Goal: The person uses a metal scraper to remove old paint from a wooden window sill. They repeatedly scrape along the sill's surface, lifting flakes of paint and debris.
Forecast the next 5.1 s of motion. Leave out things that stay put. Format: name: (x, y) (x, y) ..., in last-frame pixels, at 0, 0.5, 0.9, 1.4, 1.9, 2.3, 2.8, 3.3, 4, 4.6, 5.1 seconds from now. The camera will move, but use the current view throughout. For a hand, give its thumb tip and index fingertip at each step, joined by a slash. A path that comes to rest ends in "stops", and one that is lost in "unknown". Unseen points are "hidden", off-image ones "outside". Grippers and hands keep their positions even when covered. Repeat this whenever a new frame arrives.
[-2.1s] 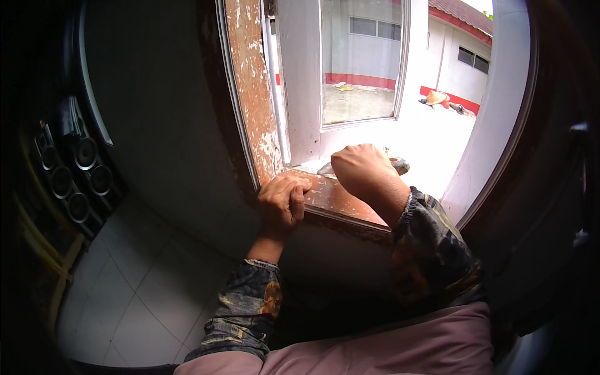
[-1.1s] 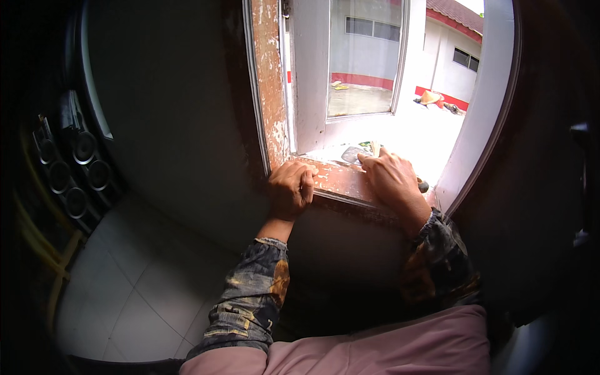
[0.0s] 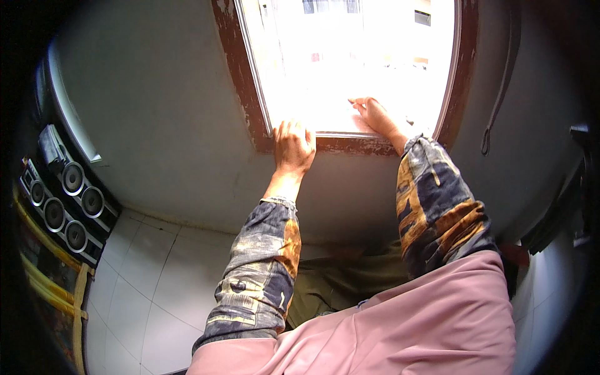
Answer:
metal paint scraper with dark handle: (361, 106) (362, 107) (359, 116) (351, 118) (333, 113) (333, 114) (334, 112) (338, 117) (337, 117) stops
white window sash with glass pane: (328, 45) (328, 45) (328, 45) (328, 45) (331, 49) (329, 48) (316, 47) (287, 50) stops
left hand: (308, 128)/(303, 125) (310, 127)/(306, 124) (306, 134)/(303, 132) (308, 121)/(306, 124) (306, 135)/(308, 132) (305, 136)/(308, 135) (310, 139)/(311, 134) (310, 143)/(313, 138) (312, 146)/(315, 140) (311, 140)/(314, 136) (311, 139)/(312, 135)
right hand: (355, 113)/(351, 100) (349, 109)/(347, 104) (348, 117)/(345, 112) (354, 123)/(347, 109) (341, 119)/(337, 109) (340, 119)/(335, 112) (334, 113)/(330, 107) (345, 126)/(334, 109) (342, 121)/(333, 116) (324, 119)/(336, 119) (323, 120)/(333, 120)

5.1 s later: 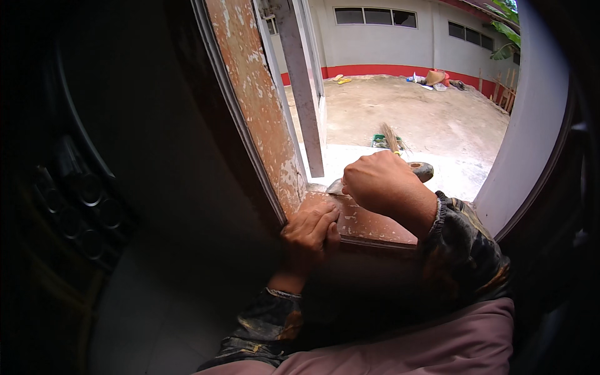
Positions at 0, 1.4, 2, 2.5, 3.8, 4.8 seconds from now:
metal paint scraper with dark handle: (364, 182) (378, 180) (386, 181) (380, 180) (383, 182) (379, 179)
right hand: (351, 188)/(364, 187) (365, 184)/(380, 185) (386, 183)/(392, 186) (382, 183)/(384, 185) (385, 185)/(389, 186) (361, 183)/(373, 180)

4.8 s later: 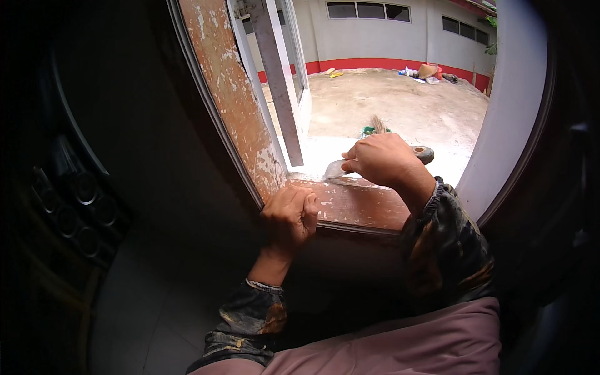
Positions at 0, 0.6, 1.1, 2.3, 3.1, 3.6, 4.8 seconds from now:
metal paint scraper with dark handle: (360, 165) (366, 165) (385, 162) (380, 162) (371, 165) (378, 166) (359, 164)
left hand: (307, 198)/(310, 195) (311, 195)/(311, 177) (311, 198)/(314, 178) (308, 203)/(313, 195) stops
right hand: (341, 169)/(355, 167) (357, 163)/(354, 162) (341, 170)/(368, 166) (338, 170)/(361, 167) (327, 168)/(352, 167) (330, 168)/(352, 167) (317, 167)/(341, 164)

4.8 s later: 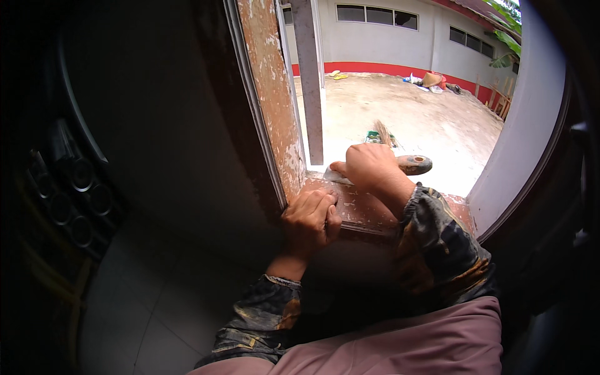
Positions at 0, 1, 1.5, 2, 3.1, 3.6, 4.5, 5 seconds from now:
metal paint scraper with dark handle: (373, 170) (397, 170) (387, 172) (377, 170) (414, 207) (422, 188) (400, 176) (382, 176)
right hand: (333, 169)/(356, 169) (351, 175)/(370, 171) (343, 174)/(363, 171) (334, 172)/(355, 171) (428, 224)/(421, 202) (443, 200)/(428, 192) (416, 180)/(407, 180) (399, 182)/(389, 182)

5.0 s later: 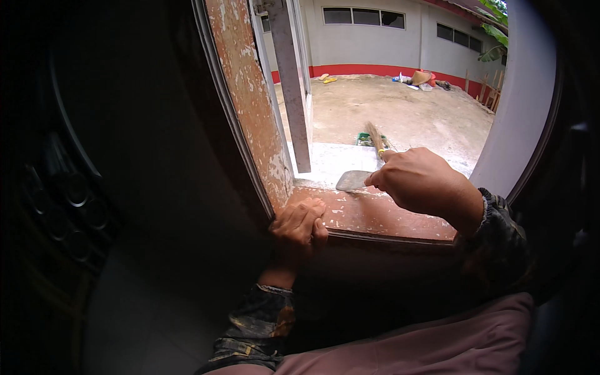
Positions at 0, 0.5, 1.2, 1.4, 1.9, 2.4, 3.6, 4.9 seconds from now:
metal paint scraper with dark handle: (371, 180) (376, 179) (341, 175) (344, 177) (336, 175) (326, 176) (345, 178) (327, 177)
right hand: (388, 185)/(379, 186) (389, 179)/(380, 180) (360, 170)/(349, 175) (365, 172)/(353, 177) (358, 174)/(359, 178) (345, 175)/(338, 178) (367, 179)/(353, 179) (343, 173)/(335, 178)

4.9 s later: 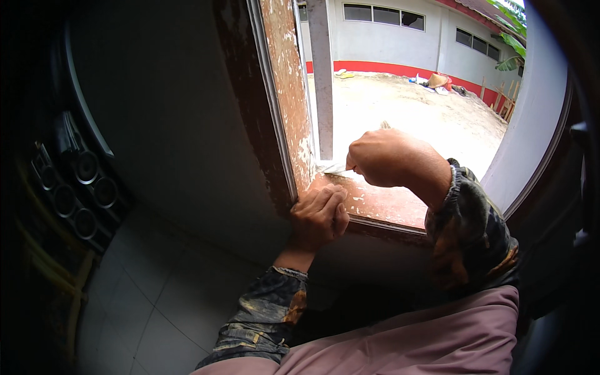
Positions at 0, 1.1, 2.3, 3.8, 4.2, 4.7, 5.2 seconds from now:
metal paint scraper with dark handle: (349, 166) (393, 167) (411, 184) (393, 168) (383, 163) (373, 161) (398, 163)
left hand: (337, 202)/(343, 195) (332, 205)/(338, 196) (330, 217)/(339, 202) (334, 209)/(339, 196) stops
right hand: (365, 164)/(355, 168) (402, 179)/(401, 154) (418, 199)/(427, 177) (392, 174)/(408, 163) (385, 170)/(400, 158) (382, 166)/(388, 162) (401, 164)/(414, 161)

